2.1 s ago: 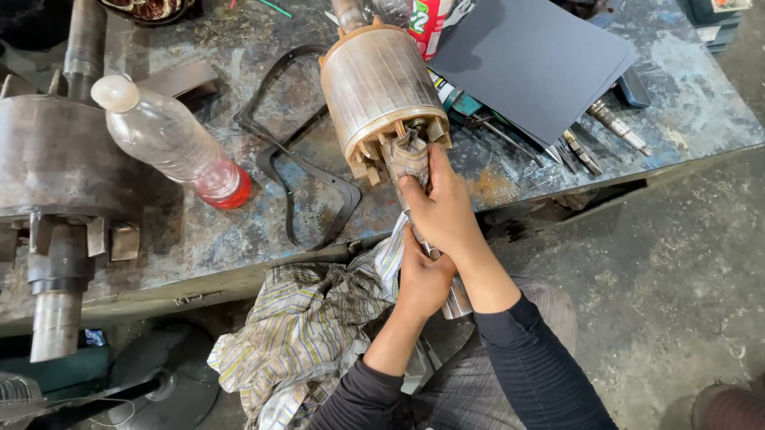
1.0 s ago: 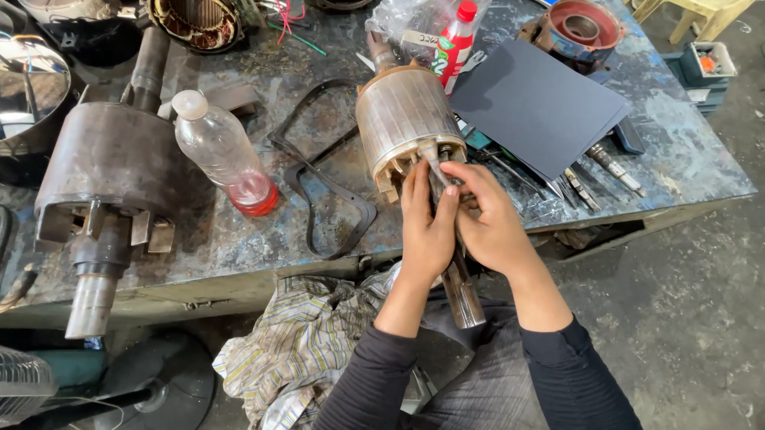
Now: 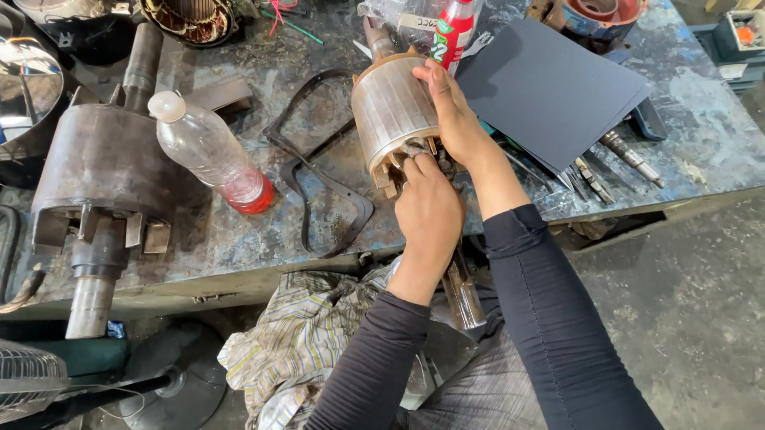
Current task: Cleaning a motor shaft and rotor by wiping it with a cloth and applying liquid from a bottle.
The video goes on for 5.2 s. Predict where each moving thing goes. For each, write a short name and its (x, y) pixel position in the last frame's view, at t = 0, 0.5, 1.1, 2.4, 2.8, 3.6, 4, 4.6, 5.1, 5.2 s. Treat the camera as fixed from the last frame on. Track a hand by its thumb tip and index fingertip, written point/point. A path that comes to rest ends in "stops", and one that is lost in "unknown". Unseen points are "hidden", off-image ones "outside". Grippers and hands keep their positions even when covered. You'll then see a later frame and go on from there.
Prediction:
dirty striped cloth: (317, 325) (319, 322) (307, 326) (377, 306) (368, 306) (366, 311) (368, 310) (363, 315) (369, 312) (369, 312)
left hand: (435, 177)/(428, 171) (440, 165)/(422, 150) (433, 158)/(422, 161) (418, 156)/(405, 137) (411, 144)/(420, 126) (418, 137)/(422, 129) (411, 141)/(428, 121) (400, 182)/(400, 163) (418, 154)/(399, 110) (423, 154)/(411, 89)
right hand: (440, 70)/(412, 69) (450, 71)/(412, 75) (442, 72)/(412, 75) (436, 109)/(423, 100) (441, 102)/(420, 100) (445, 108)/(421, 104) (437, 110)/(420, 102) (437, 131)/(424, 111) (446, 133)/(430, 113) (448, 131)/(430, 113)

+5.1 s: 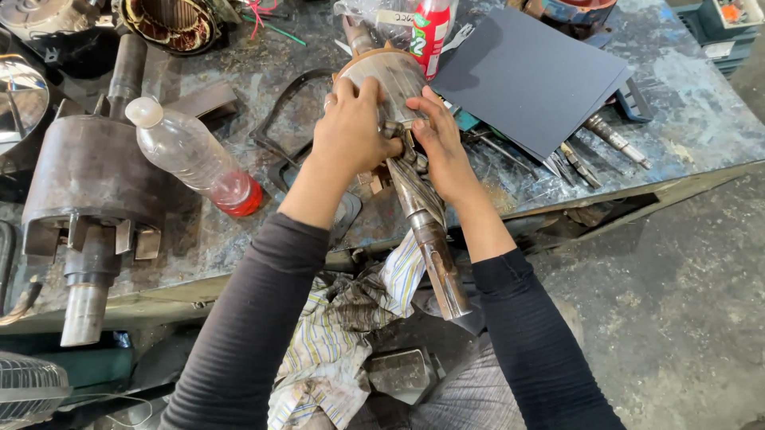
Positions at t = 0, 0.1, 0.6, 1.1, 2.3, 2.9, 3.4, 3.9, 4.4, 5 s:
dirty striped cloth: (356, 305) (356, 305) (352, 309) (356, 307) (355, 305) (358, 310) (350, 309) (382, 305) (396, 296) (311, 312)
left hand: (396, 146)/(375, 103) (402, 145)/(386, 81) (388, 138)/(403, 104) (399, 205)/(402, 187) (390, 134)/(394, 128) (391, 133)/(398, 130) (391, 130)/(383, 120) (434, 142)/(383, 125) (434, 141)/(407, 95) (413, 203)/(439, 157)
right hand: (419, 122)/(405, 105) (420, 120)/(405, 104) (423, 121)/(404, 104) (428, 113)/(407, 97) (423, 121)/(407, 102) (424, 124)/(408, 104) (419, 126)/(408, 106) (426, 122)/(407, 105) (442, 114)/(417, 94) (444, 113)/(408, 102)

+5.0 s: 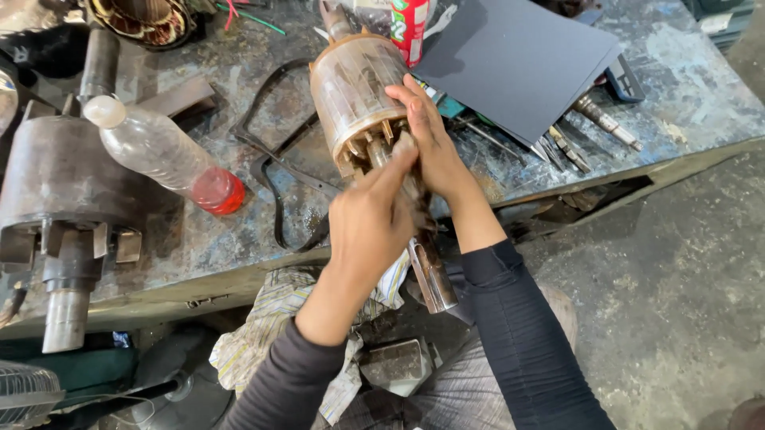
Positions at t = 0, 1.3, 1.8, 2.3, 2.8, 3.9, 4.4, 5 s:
dirty striped cloth: (287, 313) (335, 308) (313, 311) (308, 306) (310, 300) (315, 307) (300, 304) (309, 299)
left hand: (390, 197)/(414, 148) (345, 234)/(348, 210) (277, 214)/(283, 207) (276, 214)/(282, 212) (276, 215)/(283, 214) (277, 214)/(281, 214) (277, 214)/(280, 215) (268, 216)/(274, 218)
right hand: (417, 102)/(383, 91) (355, 171)/(359, 137) (349, 155)/(361, 149) (357, 188)/(377, 190) (360, 184)/(352, 146) (350, 198)/(363, 189) (366, 148)/(357, 132) (382, 159)/(362, 142)

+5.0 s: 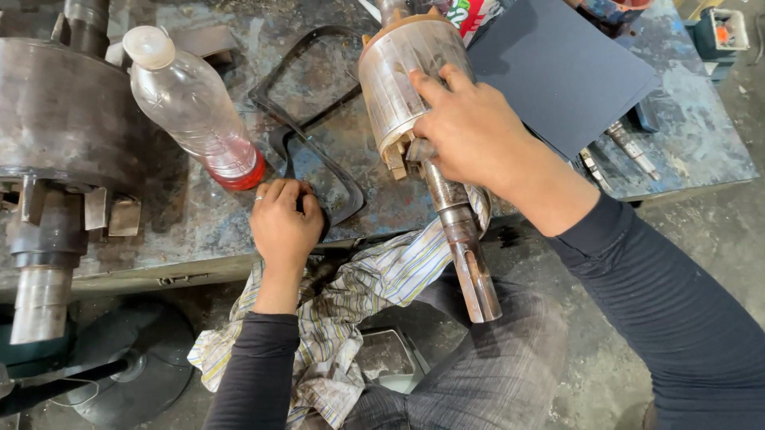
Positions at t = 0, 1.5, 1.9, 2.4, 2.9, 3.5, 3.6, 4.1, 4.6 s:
dirty striped cloth: (347, 299) (328, 329) (308, 352) (356, 295) (347, 299) (355, 296) stops
left hand: (298, 200)/(304, 202) (319, 207)/(323, 207) (372, 296)/(383, 286) (402, 165)/(376, 170) (401, 163)/(392, 154) (411, 155)/(388, 158) (411, 158)/(389, 161) (407, 159)/(396, 165) (407, 155)/(387, 156)
right hand: (445, 157)/(424, 135) (410, 302)/(413, 300) (392, 316)/(381, 288) (450, 264)/(465, 228) (454, 267)/(461, 232) (450, 269)/(455, 237) stops

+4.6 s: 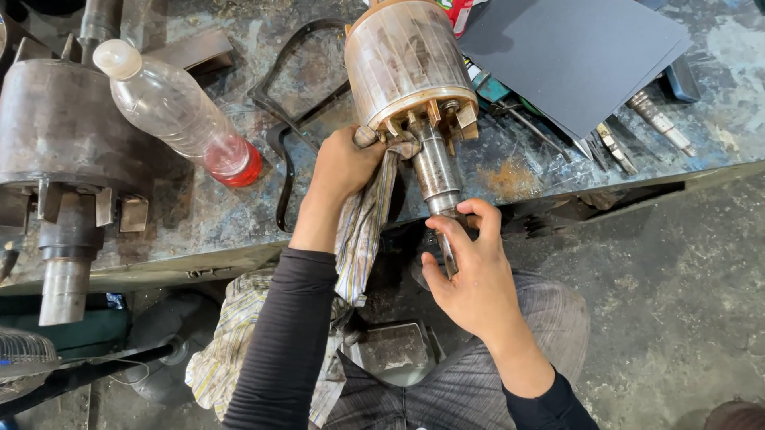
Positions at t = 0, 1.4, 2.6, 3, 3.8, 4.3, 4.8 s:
dirty striped cloth: (344, 287) (322, 301) (336, 291) (339, 275) (332, 284) stops
left hand: (392, 143)/(375, 146) (376, 196)/(372, 189) (357, 156)/(355, 151) (377, 143)/(357, 125) (373, 131)/(377, 120) (384, 138)/(372, 116) (357, 127)/(383, 99)

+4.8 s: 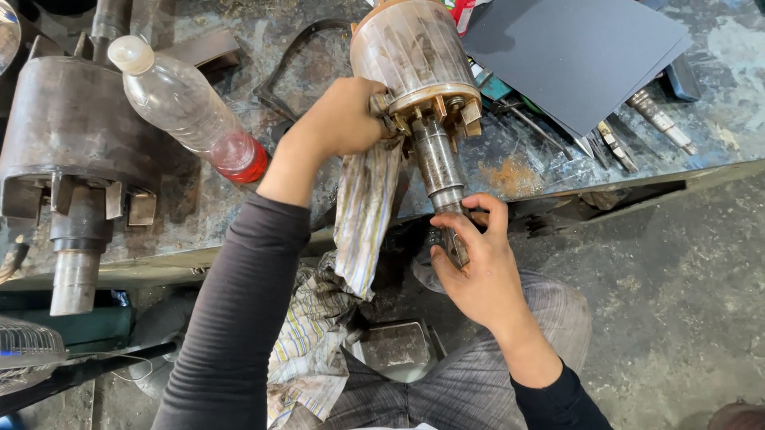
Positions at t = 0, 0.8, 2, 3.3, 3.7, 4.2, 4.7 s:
dirty striped cloth: (341, 281) (335, 287) (332, 289) (345, 274) (356, 270) (363, 271) (334, 298)
left hand: (362, 125)/(388, 98) (376, 125)/(392, 106) (351, 112)/(345, 103) (381, 123)/(361, 129) (398, 140)/(372, 120) (396, 144)/(376, 110) (363, 179)/(352, 173)

